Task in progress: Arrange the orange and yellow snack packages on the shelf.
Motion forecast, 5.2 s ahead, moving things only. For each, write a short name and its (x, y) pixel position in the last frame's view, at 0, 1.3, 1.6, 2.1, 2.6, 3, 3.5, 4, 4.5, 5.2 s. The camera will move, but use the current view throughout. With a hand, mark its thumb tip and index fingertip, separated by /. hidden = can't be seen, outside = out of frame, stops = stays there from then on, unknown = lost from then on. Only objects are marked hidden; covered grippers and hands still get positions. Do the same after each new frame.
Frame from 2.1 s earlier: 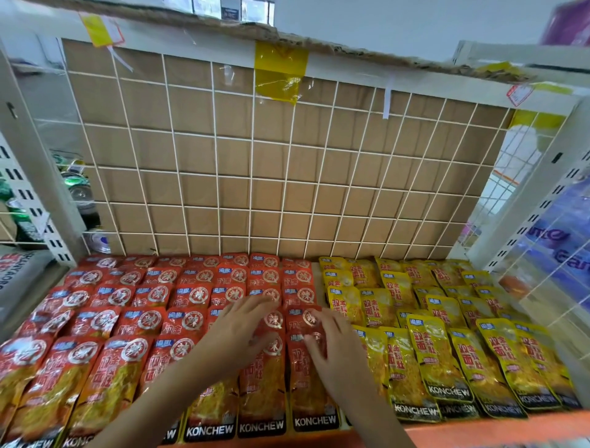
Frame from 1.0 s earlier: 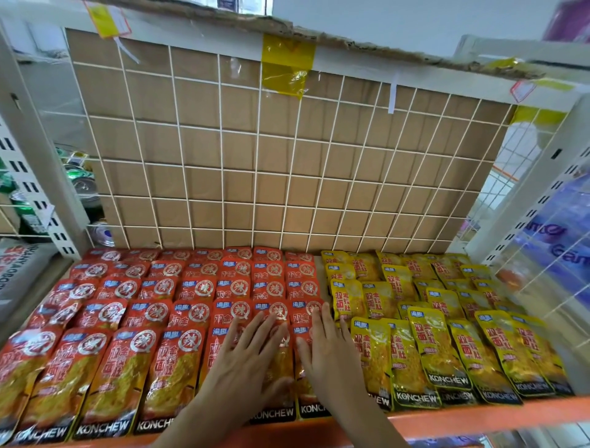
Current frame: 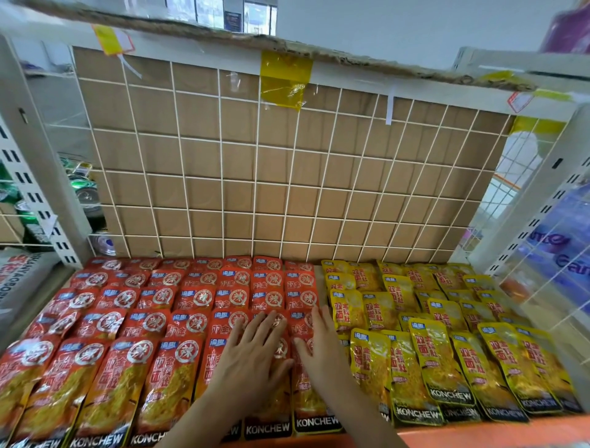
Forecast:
left hand: (288, 349)/(274, 341) (340, 363)/(322, 335) (344, 372)/(323, 346) (347, 325)/(331, 292) (336, 285)/(333, 281) (332, 283)/(330, 283) (332, 278)/(329, 280) (331, 279)/(328, 279) (328, 274)/(328, 275) (317, 311)/(317, 306)
right hand: (295, 328)/(316, 294) (368, 338)/(373, 310) (380, 316)/(377, 290) (372, 302)/(365, 277) (350, 274)/(348, 272) (346, 269)/(346, 272) (345, 269)/(346, 271) (343, 272)/(343, 272) (347, 265)/(349, 266) (371, 321)/(368, 313)

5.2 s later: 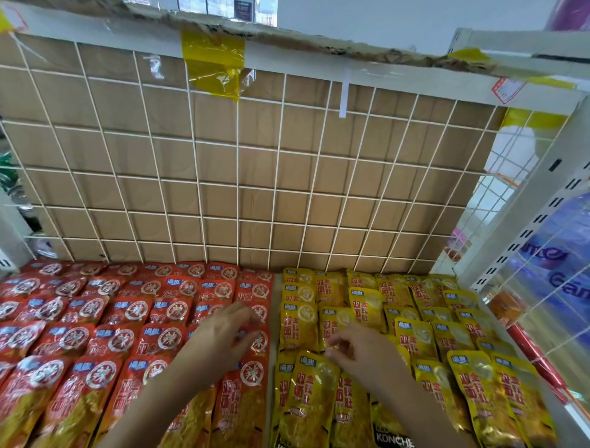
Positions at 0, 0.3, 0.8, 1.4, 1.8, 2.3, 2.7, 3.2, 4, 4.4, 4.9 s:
yellow KONCHEW snack packet: (309, 399) (306, 409) (331, 396) (351, 389) (343, 390) (299, 407) stops
yellow KONCHEW snack packet: (284, 383) (284, 383) (284, 383) (295, 410) (295, 380) (294, 345) stops
left hand: (260, 329)/(262, 323) (266, 342)/(269, 333) (288, 348)/(290, 338) (298, 353)/(296, 345) (298, 324)/(296, 324) (298, 319)/(296, 318) (289, 317)/(291, 314) (289, 316)/(292, 314) (285, 305)/(294, 292) (286, 311)/(293, 293) (288, 305)/(292, 284)
right hand: (319, 344)/(321, 333) (310, 363)/(316, 347) (344, 345)/(345, 346) (369, 343)/(368, 343) (356, 340)/(355, 341) (304, 348)/(302, 343) (303, 351)/(297, 343) (305, 349)/(297, 345) (300, 349)/(298, 343) (298, 350)/(298, 345) (307, 340)/(310, 331)

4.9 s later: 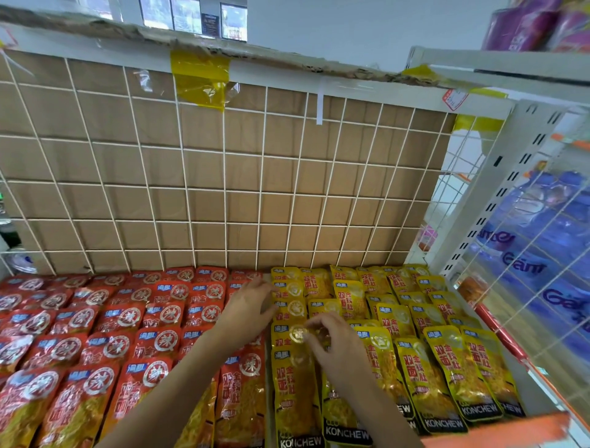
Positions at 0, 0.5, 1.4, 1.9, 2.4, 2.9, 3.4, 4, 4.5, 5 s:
yellow KONCHEW snack packet: (297, 395) (297, 399) (296, 385) (294, 394) (294, 404) (300, 409) (300, 408) (299, 401) (287, 389) (287, 389)
left hand: (279, 301)/(281, 281) (283, 328)/(291, 299) (304, 305)/(279, 279) (304, 325)/(289, 300) (301, 330)/(281, 300) (305, 345)/(275, 312) (306, 348)/(290, 311) (308, 364)/(274, 328) (315, 340)/(303, 299) (314, 317)/(320, 296)
right hand: (300, 329)/(302, 322) (299, 357)/(298, 331) (319, 323)/(319, 292) (295, 330)/(297, 298) (308, 335)/(299, 300) (299, 350)/(301, 302) (300, 350)/(301, 302) (301, 355)/(302, 305) (326, 329)/(320, 299) (332, 357)/(330, 327)

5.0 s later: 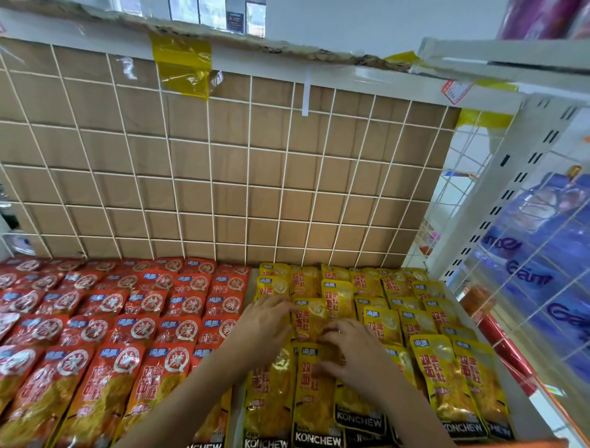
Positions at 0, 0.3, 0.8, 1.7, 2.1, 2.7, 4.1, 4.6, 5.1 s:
yellow KONCHEW snack packet: (310, 319) (310, 319) (310, 314) (307, 306) (307, 300) (306, 290) stops
yellow KONCHEW snack packet: (316, 397) (316, 397) (316, 397) (315, 376) (314, 364) (312, 317) (308, 313) stops
left hand: (293, 316)/(302, 295) (303, 295)/(308, 281) (313, 301)/(312, 291) (307, 277)/(310, 276) (301, 275)/(307, 274) (299, 277)/(299, 276) (304, 276)/(298, 276) (301, 278)/(290, 279) (304, 274)/(303, 271)
right hand: (308, 359)/(311, 327) (316, 334)/(315, 320) (313, 335)/(316, 329) (314, 335)/(314, 333) (315, 320)/(318, 326) (321, 296)/(315, 298) (314, 288)/(311, 288) (315, 289)/(311, 289) (319, 286)/(319, 285)

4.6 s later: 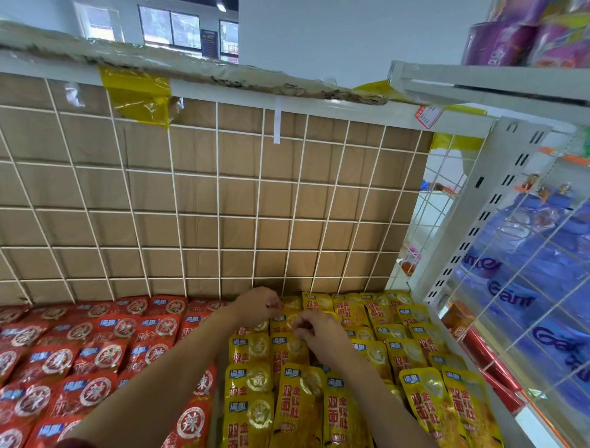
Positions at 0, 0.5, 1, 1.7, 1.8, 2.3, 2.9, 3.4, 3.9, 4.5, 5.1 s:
yellow KONCHEW snack packet: (299, 406) (299, 406) (296, 421) (289, 402) (286, 392) (287, 372) (286, 373) (292, 374) stops
yellow KONCHEW snack packet: (346, 413) (346, 413) (348, 433) (331, 439) (315, 440) (299, 444) (296, 441) (295, 441) (290, 428) stops
left hand: (281, 310)/(270, 311) (284, 306)/(283, 303) (305, 372)/(303, 358) (293, 346)/(295, 343) (293, 348)/(295, 344) (292, 352)/(295, 350) (289, 351)/(295, 351) (275, 337)/(283, 320) outside/(277, 388) outside/(286, 402) (296, 333)/(299, 309)
right hand: (297, 323)/(292, 323) (301, 321)/(301, 318) (331, 383)/(335, 360) (313, 372)/(315, 372) (300, 373)/(301, 372) (291, 387)/(290, 373) (284, 390)/(286, 373) (291, 386)/(290, 362) (299, 403)/(288, 374) (296, 404)/(287, 374) (343, 364)/(340, 346)

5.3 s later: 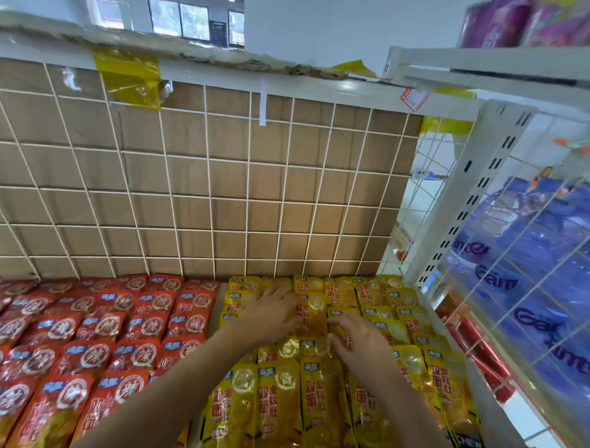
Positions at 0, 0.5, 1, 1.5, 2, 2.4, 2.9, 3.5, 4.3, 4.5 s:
yellow KONCHEW snack packet: (312, 313) (312, 313) (312, 313) (312, 313) (311, 314) (311, 314) (311, 308) (309, 297) stops
yellow KONCHEW snack packet: (314, 346) (314, 346) (313, 349) (312, 348) (312, 348) (312, 349) (312, 343) (317, 333) stops
left hand: (302, 313)/(305, 292) (304, 315)/(301, 288) (303, 285)/(306, 276) (305, 281)/(303, 280) (310, 288)/(310, 283) (310, 287)/(314, 285) (309, 285)/(310, 284) (296, 273)/(306, 278) (296, 294)/(302, 287) (292, 293)/(300, 290)
right hand: (326, 329)/(323, 312) (317, 322)/(315, 306) (320, 328)/(317, 320) (317, 329)/(316, 325) (319, 328)/(315, 325) (318, 330)/(315, 327) (318, 325)/(314, 327) (319, 303)/(315, 305) (315, 305)/(314, 305) (315, 306)/(314, 305)

